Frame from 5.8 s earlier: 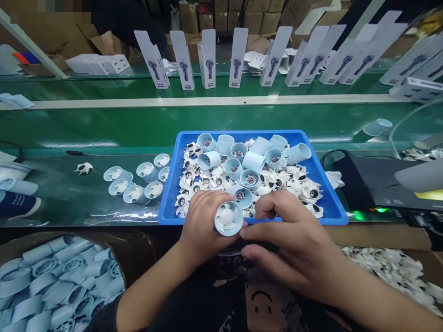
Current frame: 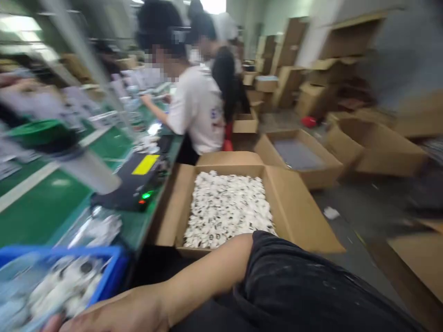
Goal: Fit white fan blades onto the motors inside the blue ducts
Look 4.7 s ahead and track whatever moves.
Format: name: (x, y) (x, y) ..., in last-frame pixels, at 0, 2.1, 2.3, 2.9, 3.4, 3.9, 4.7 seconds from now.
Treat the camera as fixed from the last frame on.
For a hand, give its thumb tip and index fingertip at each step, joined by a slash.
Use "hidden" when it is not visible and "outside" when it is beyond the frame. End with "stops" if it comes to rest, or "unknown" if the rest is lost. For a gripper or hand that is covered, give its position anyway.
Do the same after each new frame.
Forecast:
white dispenser bottle with green cap: (75, 160) (75, 160) (75, 160) (76, 180) outside hidden (36, 199)
right hand: (62, 276)/(82, 235) outside (91, 251)/(59, 252) (63, 193)/(75, 182) unknown

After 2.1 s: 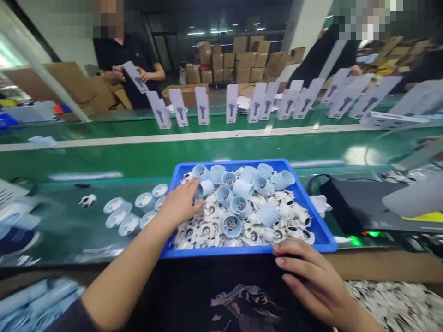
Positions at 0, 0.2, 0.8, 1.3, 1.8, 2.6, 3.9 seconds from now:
light blue fan duct: (204, 189) (212, 195) (243, 217) (294, 253) (299, 253) (205, 217) (236, 252)
white dispenser bottle with green cap: (419, 197) (419, 197) (426, 185) (402, 152) (405, 157) (425, 190) (425, 190)
right hand: (286, 271)/(273, 265) (404, 255)/(422, 241) outside/(411, 171) outside/(359, 145) outside/(370, 155) (307, 214)/(300, 210) (243, 251)/(235, 246)

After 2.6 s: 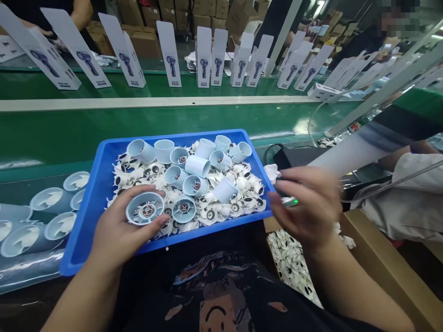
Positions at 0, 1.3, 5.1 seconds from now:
light blue fan duct: (145, 209) (184, 243) hidden
left hand: (165, 209)/(153, 192) (195, 245)/(194, 222) unknown
right hand: (261, 186)/(255, 182) (190, 242)/(181, 239) (53, 201)/(7, 177)

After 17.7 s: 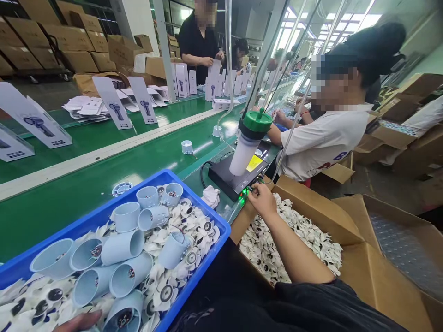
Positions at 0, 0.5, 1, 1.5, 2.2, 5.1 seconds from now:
white dispenser bottle with green cap: (247, 144) (247, 144) (247, 144) (247, 144) (247, 144) (257, 159)
white fan blade: hidden hidden hidden (161, 237) outside hidden
right hand: (247, 186)/(252, 186) (192, 215)/(185, 212) (191, 221)/(191, 217) (167, 244)/(163, 237) unknown

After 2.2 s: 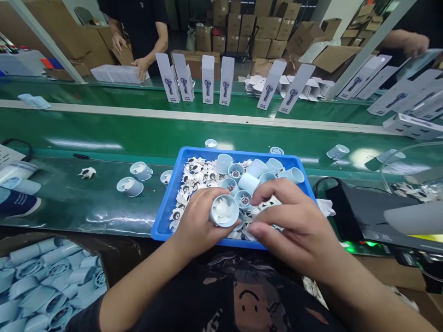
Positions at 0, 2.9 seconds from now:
white dispenser bottle with green cap: (419, 219) outside
left hand: (239, 218)/(232, 196) (236, 210)/(250, 179)
right hand: (235, 228)/(235, 222) outside

